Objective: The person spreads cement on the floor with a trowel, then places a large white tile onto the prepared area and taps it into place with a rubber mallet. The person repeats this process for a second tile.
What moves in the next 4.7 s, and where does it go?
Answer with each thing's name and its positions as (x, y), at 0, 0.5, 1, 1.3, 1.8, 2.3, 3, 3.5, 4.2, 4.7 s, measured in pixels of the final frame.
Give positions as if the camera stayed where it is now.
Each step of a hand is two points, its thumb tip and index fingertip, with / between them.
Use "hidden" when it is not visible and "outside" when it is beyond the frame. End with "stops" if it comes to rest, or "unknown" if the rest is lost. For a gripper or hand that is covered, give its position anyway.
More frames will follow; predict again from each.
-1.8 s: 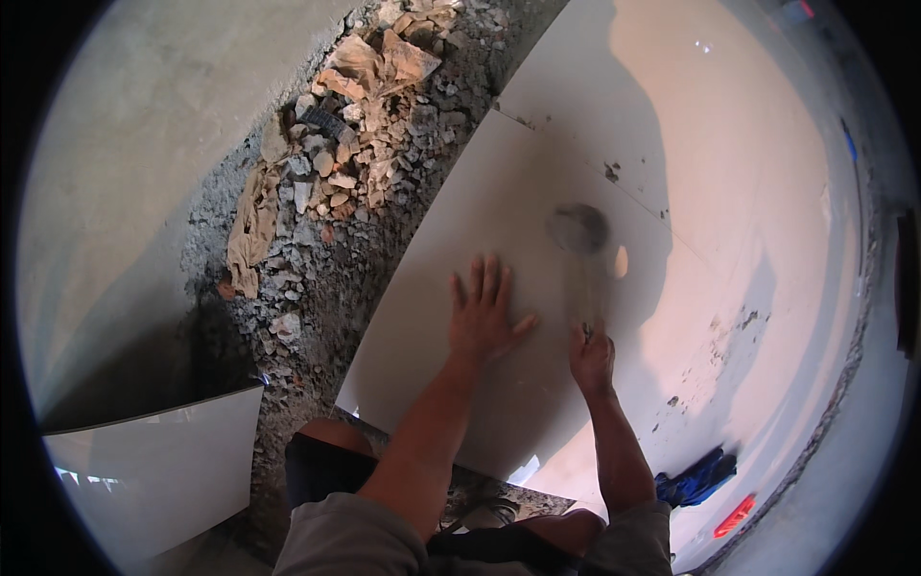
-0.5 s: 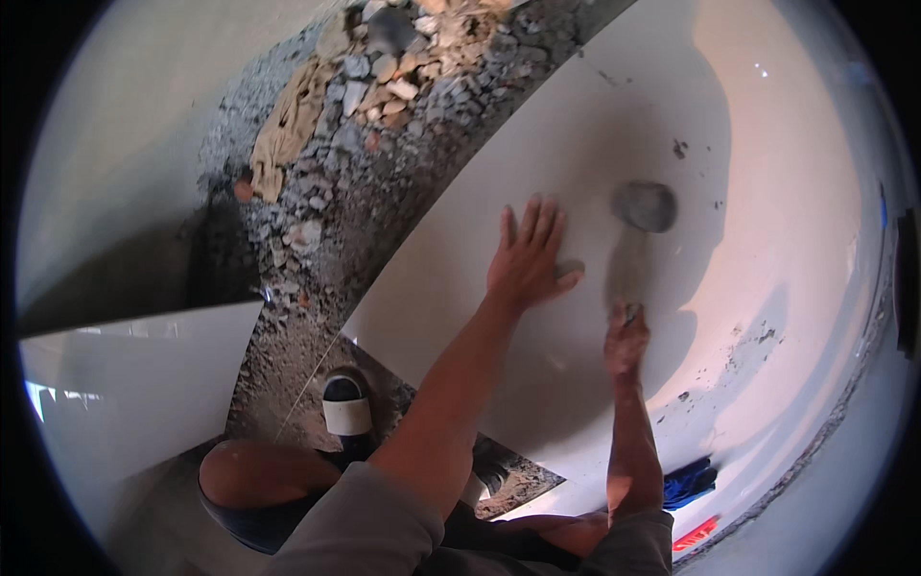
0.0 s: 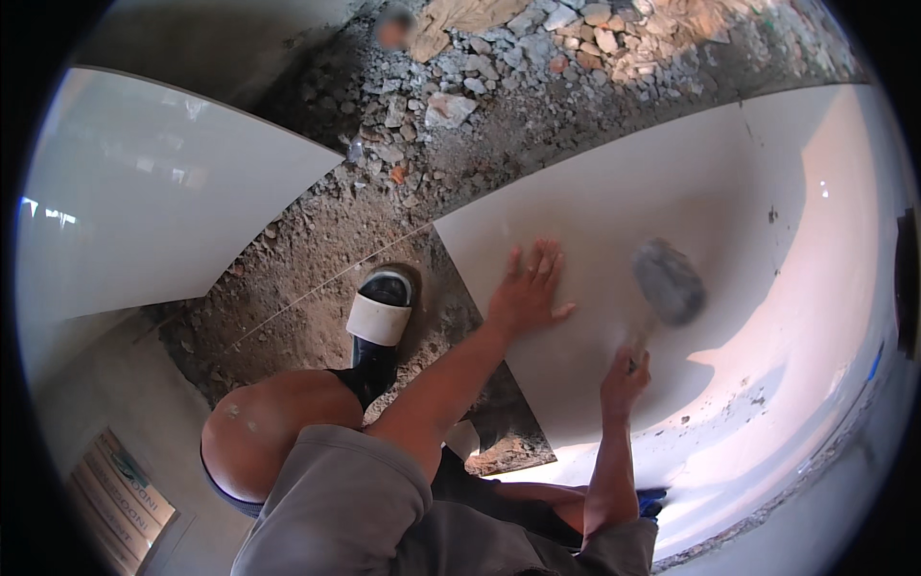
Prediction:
rubber mallet with wooden handle: (663, 292) (608, 236) (610, 236) (634, 233) (621, 233) (585, 207) (646, 260) (733, 256) (689, 271) (640, 332)
left hand: (568, 308)/(555, 254) (572, 308)/(558, 256) (573, 308)/(557, 256) (573, 306)/(557, 254) (572, 305)/(557, 254) (573, 306)/(558, 255) (573, 306)/(557, 252) (609, 288)/(597, 228) (611, 287)/(599, 226) (601, 277)/(622, 239)
right hand: (616, 345)/(622, 344) (599, 313)/(607, 318) (601, 312)/(610, 318) (610, 314)/(617, 323) (604, 310)/(612, 318) (600, 294)/(608, 307) (633, 326)/(632, 331) (669, 302)/(661, 308) (646, 329)/(642, 334) (581, 383)/(580, 386)

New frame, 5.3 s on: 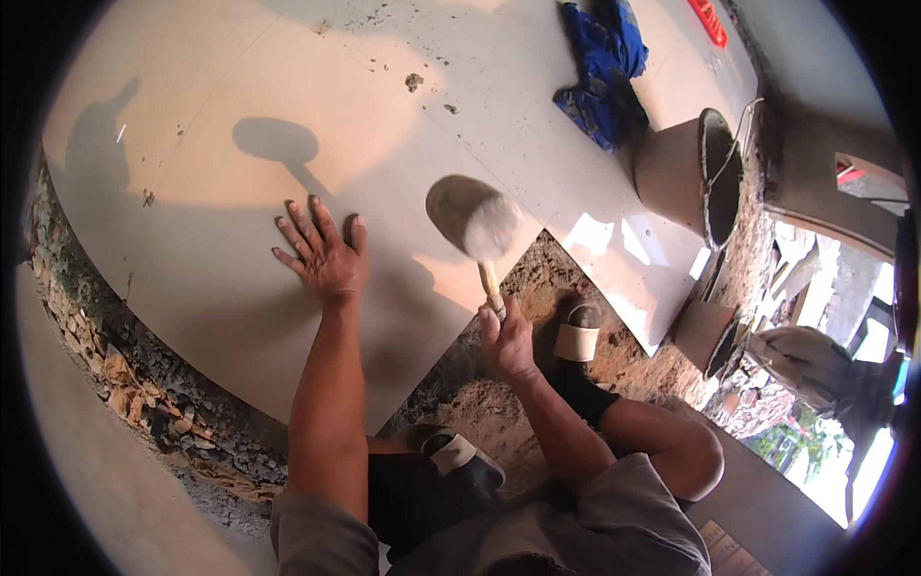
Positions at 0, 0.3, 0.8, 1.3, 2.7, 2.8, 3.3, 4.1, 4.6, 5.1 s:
rubber mallet with wooden handle: (479, 235) (468, 249) (407, 170) (380, 151) (197, 201) (176, 236) (219, 220) (463, 303) (426, 191) (394, 172)
left hand: (355, 221)/(311, 198) (356, 224)/(311, 199) (337, 193)/(287, 177) (333, 180)/(280, 169) unknown
right hand: (474, 301)/(491, 293) (466, 304)/(479, 296) (447, 253)/(462, 256) (435, 224)/(458, 234) (245, 255)/(266, 238) (239, 257)/(260, 242) (288, 245)/(313, 240) (478, 344)/(488, 330) (481, 274)/(506, 280) (459, 232)/(478, 231)

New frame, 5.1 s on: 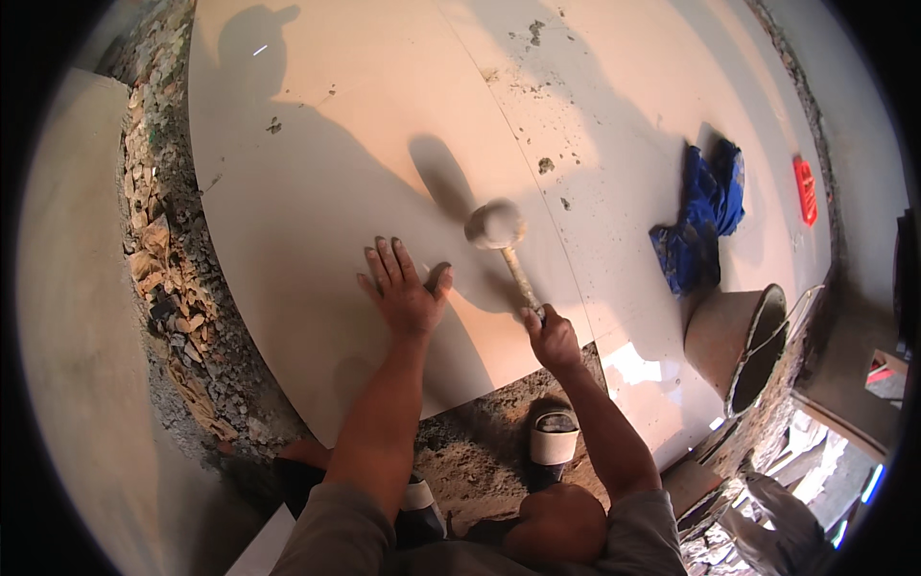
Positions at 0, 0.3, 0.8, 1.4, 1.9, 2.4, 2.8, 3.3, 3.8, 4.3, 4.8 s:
rubber mallet with wooden handle: (501, 235) (486, 205) (365, 249) (342, 298) (405, 301) (655, 251) (663, 262) stops
left hand: (446, 272)/(393, 243) (449, 275)/(395, 245) (391, 346)/(330, 352) unknown
right hand: (526, 311)/(541, 318) (523, 281)/(541, 289) (466, 317)/(477, 316) (418, 339)/(436, 328) (476, 345)/(495, 336) (648, 317)/(664, 316) (635, 332)/(627, 327) (607, 317)/(601, 322) (609, 315)/(603, 323) (608, 324)/(608, 332) (604, 300)/(608, 295)

